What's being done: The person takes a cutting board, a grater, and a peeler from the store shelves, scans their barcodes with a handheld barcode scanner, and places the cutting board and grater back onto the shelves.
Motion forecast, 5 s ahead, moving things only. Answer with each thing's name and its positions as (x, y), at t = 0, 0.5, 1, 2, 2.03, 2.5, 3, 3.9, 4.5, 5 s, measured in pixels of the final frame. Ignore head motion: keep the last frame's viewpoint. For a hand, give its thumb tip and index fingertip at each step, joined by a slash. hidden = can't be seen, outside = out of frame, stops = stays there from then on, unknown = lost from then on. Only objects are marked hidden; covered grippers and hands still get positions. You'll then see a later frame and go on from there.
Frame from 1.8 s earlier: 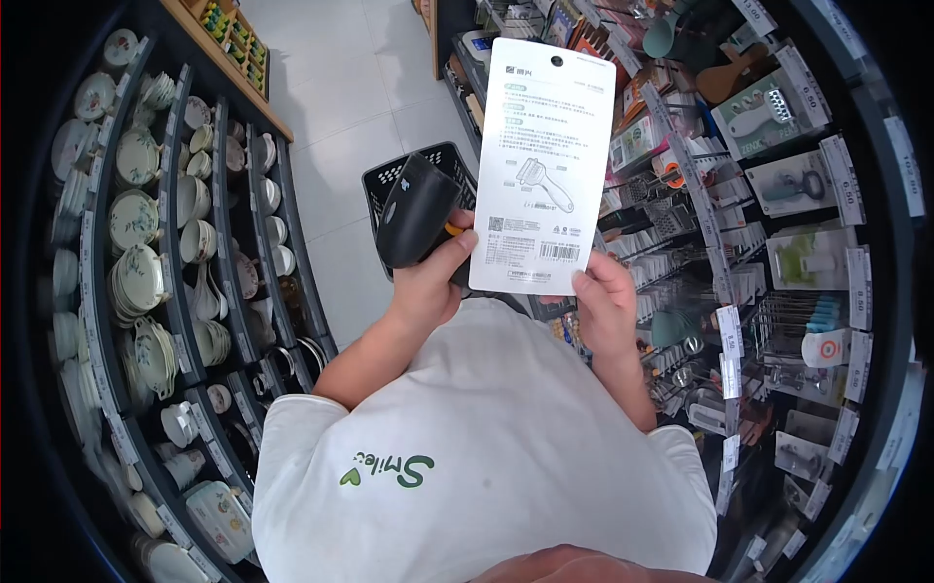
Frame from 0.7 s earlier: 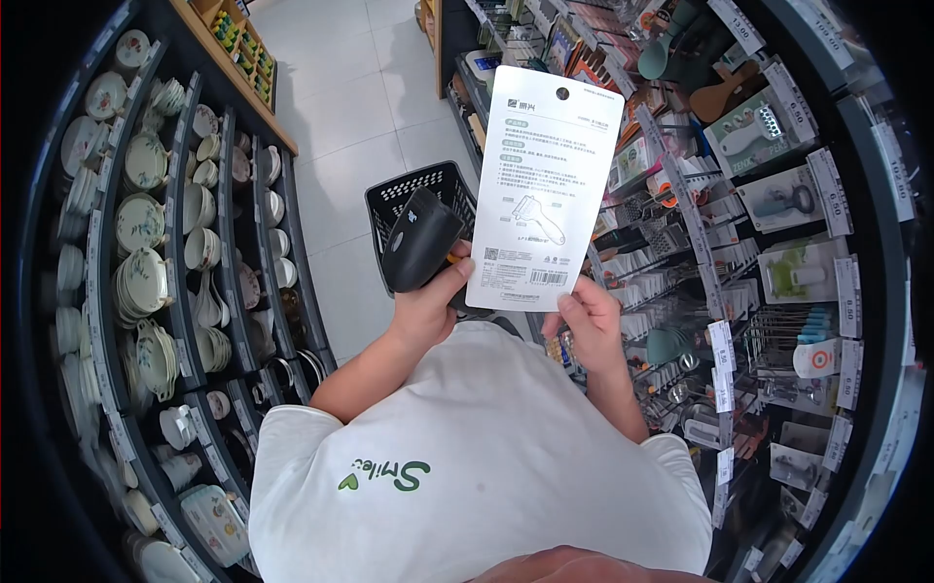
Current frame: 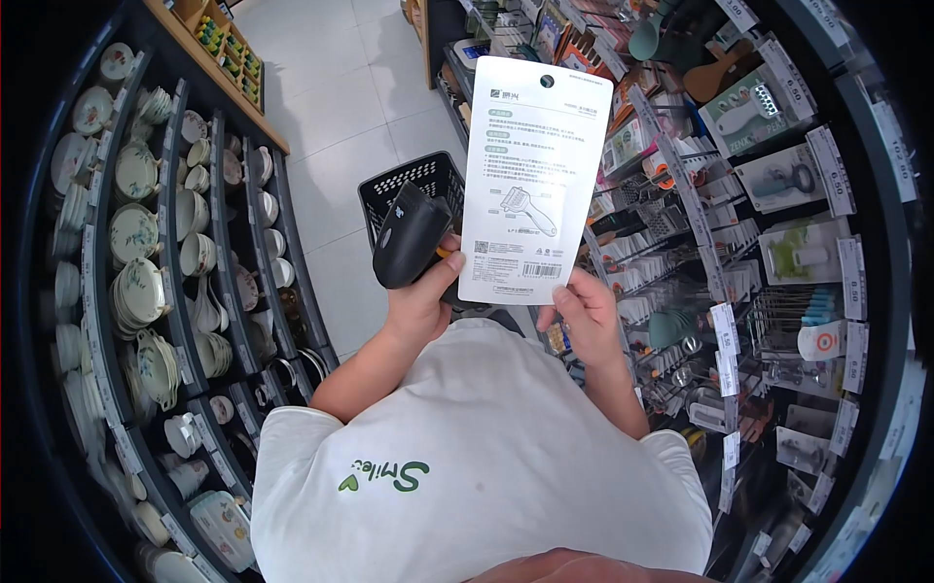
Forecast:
packaged white peeler: (534, 182) (527, 179) (528, 179) (528, 179) (528, 179) (529, 182) (529, 183) (518, 187) (520, 189) (514, 184)

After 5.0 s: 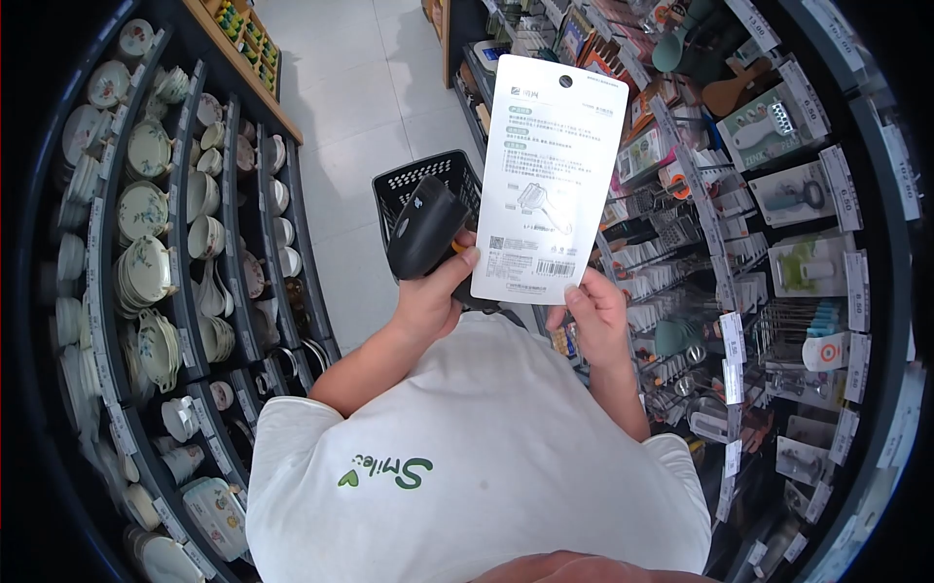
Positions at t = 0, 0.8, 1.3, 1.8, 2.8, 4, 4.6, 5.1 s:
packaged white peeler: (547, 181) (561, 174) (568, 175) (569, 177) (562, 171) (556, 175) (625, 144) (621, 148)
black handheld barcode scanner: (426, 230) (441, 218) (448, 216) (445, 215) (439, 212) (432, 216) (521, 274) (513, 267)
left hand: (473, 256)/(467, 236) (484, 246)/(480, 227) (491, 246)/(488, 225) unknown
right hand: (570, 290)/(551, 271) (577, 281)/(557, 265) (585, 280)/(563, 271) (585, 281)/(563, 268) (577, 278)/(554, 266) (569, 283)/(548, 269) (602, 245)/(587, 230) (600, 248)/(584, 231)

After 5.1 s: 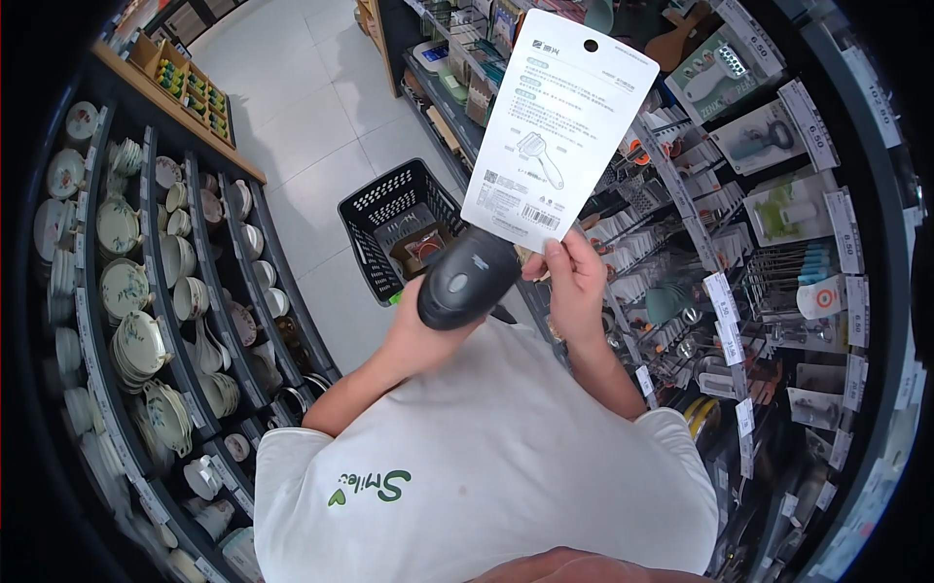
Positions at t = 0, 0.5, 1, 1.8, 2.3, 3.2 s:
packaged white peeler: (556, 134) (471, 186) (457, 197) (468, 204) (460, 213) (536, 207)
black handheld barcode scanner: (468, 281) (342, 246) (344, 253) (353, 256) (355, 257) (452, 216)
left hand: (480, 309)/(477, 285) (397, 255)/(386, 235) (397, 264)/(385, 247) (407, 270)/(394, 250) (405, 271)/(392, 255) (499, 247)/(487, 219)
right hand: (554, 243)/(534, 229) (516, 288)/(494, 280) (510, 296)/(488, 288) (514, 301)/(491, 297) (511, 301)/(489, 295) (536, 279)/(511, 267)

